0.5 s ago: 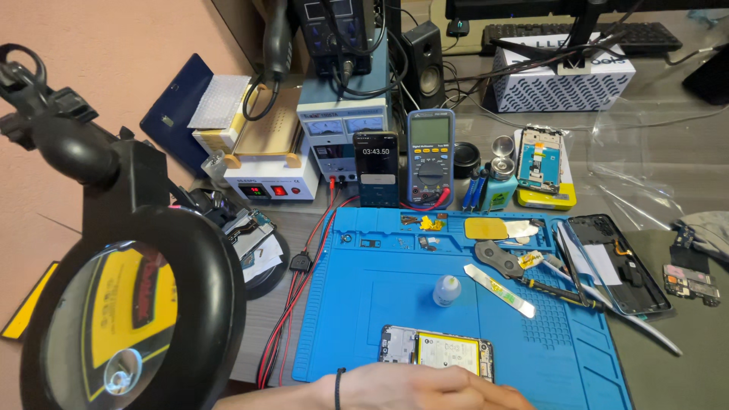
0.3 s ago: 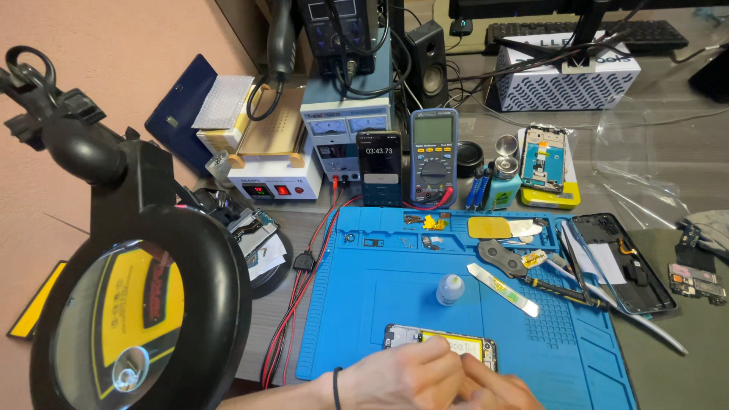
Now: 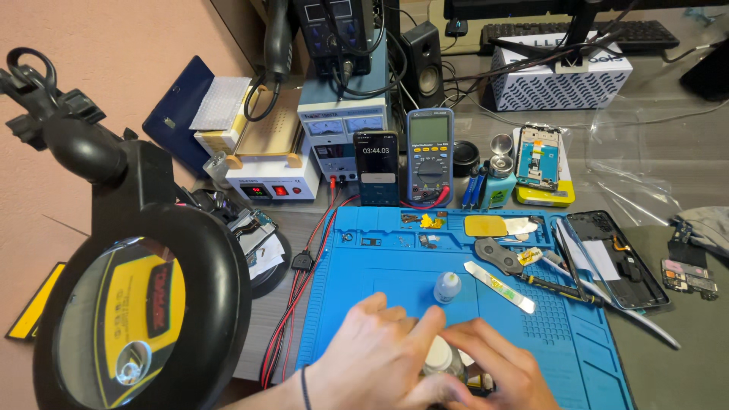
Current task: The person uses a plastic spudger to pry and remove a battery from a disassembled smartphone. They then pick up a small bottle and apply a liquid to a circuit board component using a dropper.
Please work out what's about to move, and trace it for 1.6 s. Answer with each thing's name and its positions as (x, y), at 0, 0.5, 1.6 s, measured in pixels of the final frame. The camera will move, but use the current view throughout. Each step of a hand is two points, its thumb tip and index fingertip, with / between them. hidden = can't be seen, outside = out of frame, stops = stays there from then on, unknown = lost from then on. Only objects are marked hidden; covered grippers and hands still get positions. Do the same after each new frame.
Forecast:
small clear bottle with green label: (445, 371) (471, 313) (477, 258)
white bottle cap: (437, 353) (469, 290) (440, 198)
left hand: (468, 382)/(431, 326) (428, 275)/(494, 280) (458, 207)/(458, 205)
right hand: (442, 388)/(434, 338) (460, 334)/(463, 286) (472, 284)/(477, 228)

